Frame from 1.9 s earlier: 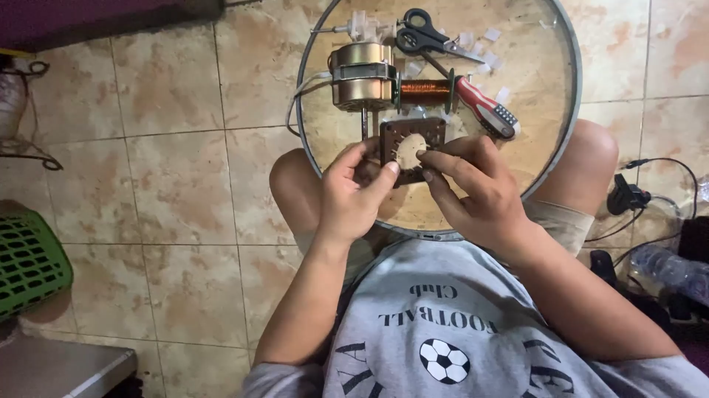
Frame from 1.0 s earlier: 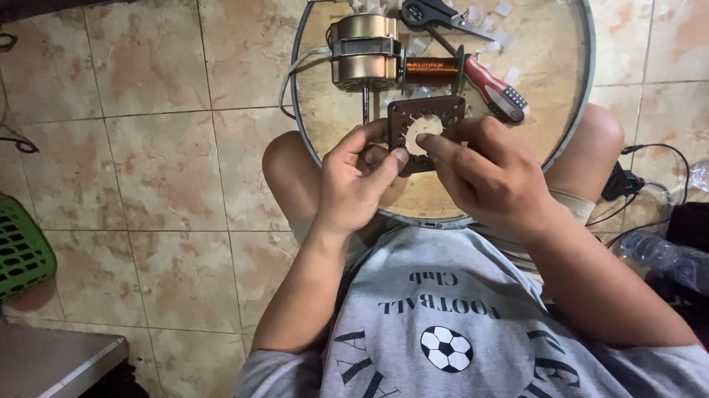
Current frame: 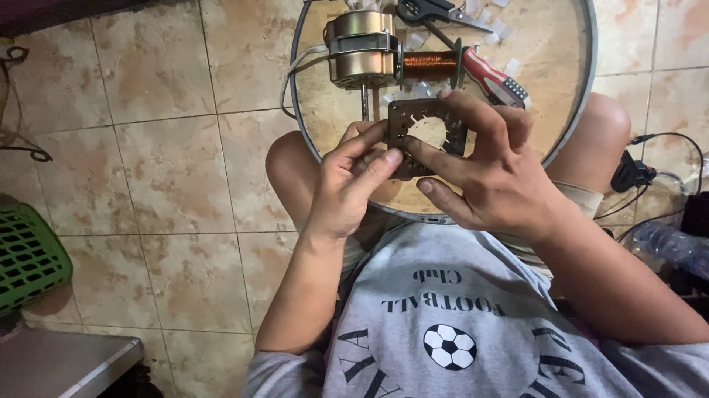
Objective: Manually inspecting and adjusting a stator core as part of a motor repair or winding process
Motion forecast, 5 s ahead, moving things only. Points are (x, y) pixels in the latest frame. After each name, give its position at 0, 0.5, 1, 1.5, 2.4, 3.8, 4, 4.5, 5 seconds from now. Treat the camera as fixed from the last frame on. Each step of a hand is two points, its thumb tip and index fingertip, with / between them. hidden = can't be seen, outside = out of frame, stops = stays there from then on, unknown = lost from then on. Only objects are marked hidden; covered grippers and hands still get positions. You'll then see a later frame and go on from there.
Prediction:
left hand: (394, 155)/(396, 121) (399, 148)/(407, 120) (401, 149)/(403, 118) (403, 155)/(404, 125) (398, 148)/(407, 118) (410, 156)/(405, 122) (399, 151)/(397, 116) (392, 150)/(387, 115) (393, 149)/(389, 112)
right hand: (421, 179)/(408, 144) (425, 167)/(412, 153) (441, 141)/(446, 138) (426, 130)/(455, 138) (425, 187)/(443, 189) (420, 133)/(432, 122) (436, 132)/(430, 133) (436, 147)/(428, 142) (436, 146)/(415, 141)

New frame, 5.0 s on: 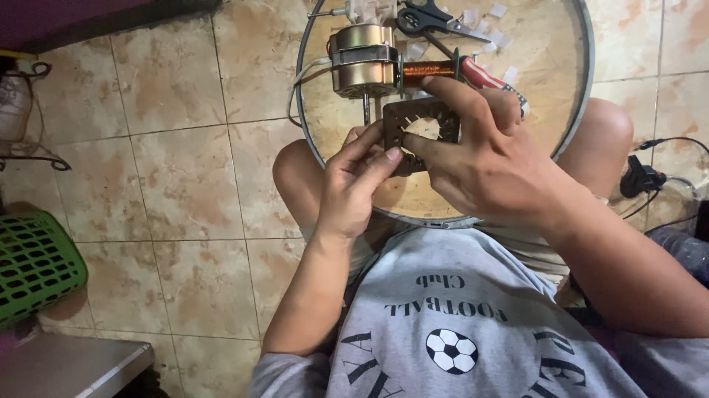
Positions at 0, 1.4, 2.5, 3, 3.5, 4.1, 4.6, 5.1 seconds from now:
square brown metal stator core: (421, 135) (426, 137) (437, 160) (425, 148) (419, 145) (415, 144) (418, 139) (421, 134)
left hand: (394, 155)/(390, 120) (396, 153)/(398, 120) (414, 170)/(418, 135) (400, 159)/(398, 127) (392, 157)/(394, 126) (383, 153)/(388, 126) (390, 160)/(387, 122) (396, 153)/(395, 116)
right hand: (435, 151)/(414, 146) (428, 141)/(433, 137) (411, 132)/(426, 128) (426, 144)/(415, 145) (426, 150)/(408, 149) (418, 182)/(412, 156) (415, 190)/(405, 151) (414, 161)/(422, 154)

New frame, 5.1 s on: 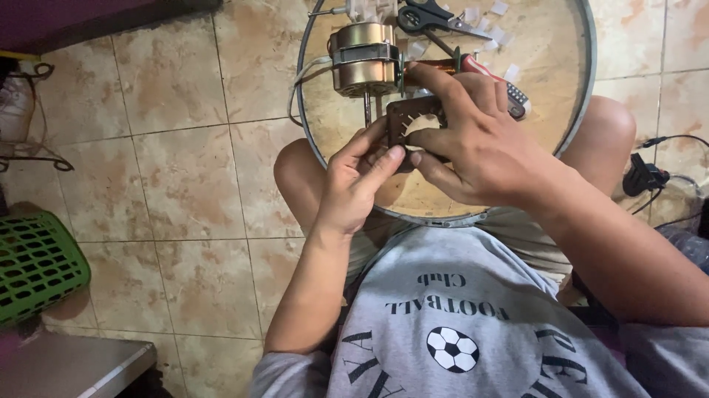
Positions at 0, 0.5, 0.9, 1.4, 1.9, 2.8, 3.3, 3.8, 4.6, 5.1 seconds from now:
square brown metal stator core: (422, 132) (420, 132) (425, 132) (429, 146) (429, 152) (413, 149) (419, 142) (422, 140) (433, 141) (437, 137)
left hand: (397, 151)/(396, 114) (393, 151)/(391, 117) (399, 149)/(396, 112) (393, 155)/(406, 124) (411, 165)/(404, 136) (386, 158)/(387, 128) (386, 154)/(389, 122) (394, 154)/(395, 118) (407, 152)/(409, 111) (401, 147)/(410, 109)
right hand: (415, 159)/(423, 152) (426, 134)/(435, 129) (415, 164)/(416, 149) (407, 136)/(414, 132) (409, 144)/(410, 139) (434, 144)/(407, 147) (428, 175)/(411, 147) (419, 162)/(418, 132) (417, 121)/(413, 123) (416, 112)/(427, 103)

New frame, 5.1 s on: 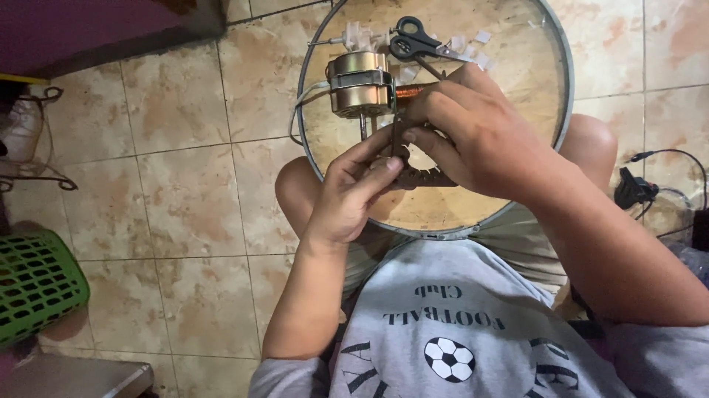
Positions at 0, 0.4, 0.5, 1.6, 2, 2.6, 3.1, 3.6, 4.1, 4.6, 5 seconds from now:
square brown metal stator core: (427, 153) (426, 157) (427, 157) (429, 155) (407, 145) (402, 149) (404, 146) (411, 145) (407, 143) (411, 145) (413, 149)
left hand: (394, 162)/(403, 127) (392, 161)/(399, 144) (401, 166)/(401, 144) (412, 167)/(405, 146) (392, 162)/(382, 140) (385, 163)/(377, 138) (384, 157)/(378, 132) (389, 156)/(389, 132) (381, 155)/(384, 128) (381, 157)/(387, 130) (388, 168)/(388, 135)
right hand: (407, 130)/(416, 122) (407, 134)/(418, 127) (406, 136)/(414, 127) (436, 162)/(433, 154) (423, 159)/(404, 156) (425, 150)/(397, 159) (418, 146)/(397, 153) (423, 149)/(401, 164) (428, 164)/(396, 157) (415, 159)/(400, 157) (399, 158)/(408, 150)

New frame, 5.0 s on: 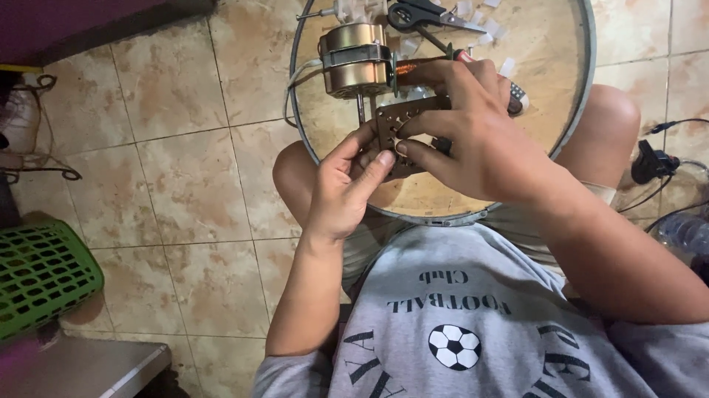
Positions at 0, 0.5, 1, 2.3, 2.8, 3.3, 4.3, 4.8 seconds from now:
square brown metal stator core: (414, 135) (419, 138) (418, 141) (408, 148) (412, 149) (407, 148) (407, 140) (412, 131)
right hand: (398, 145)/(409, 136) (408, 148)/(419, 142) (409, 148)/(421, 153) (434, 141)/(413, 152) (414, 153)/(391, 148) (425, 145)/(407, 149) (419, 152)/(396, 142) (420, 147)/(400, 155)

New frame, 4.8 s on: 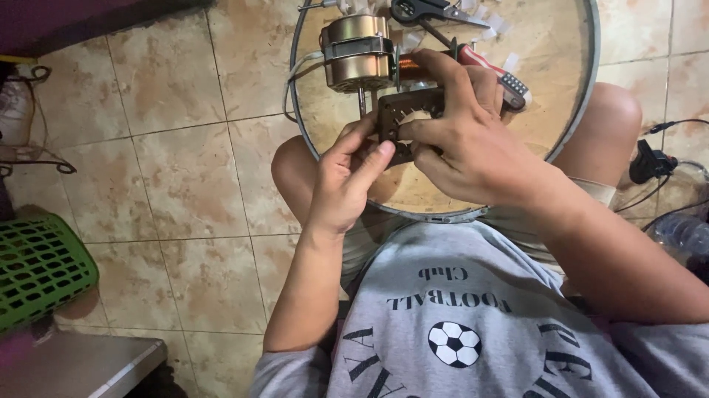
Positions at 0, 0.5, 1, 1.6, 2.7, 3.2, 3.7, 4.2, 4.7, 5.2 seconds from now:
square brown metal stator core: (414, 125) (414, 126) (413, 125) (421, 139) (429, 153) (429, 154) (430, 156) (426, 151) (407, 144) (409, 148)
left hand: (385, 147)/(381, 112) (383, 145)/(383, 110) (387, 145)/(388, 108) (390, 154)/(385, 116) (396, 162)/(401, 154) (402, 166)/(402, 152) (402, 167)/(407, 152) (406, 166)/(399, 140) (382, 160)/(380, 122) (384, 164)/(383, 129)
right hand: (422, 141)/(402, 150) (415, 136)/(417, 126) (406, 130)/(409, 130) (399, 121)/(396, 120) (412, 130)/(417, 130) (405, 128)/(412, 121) (406, 123)/(414, 119) (404, 127)/(407, 119) (416, 145)/(414, 143) (418, 164)/(406, 148)

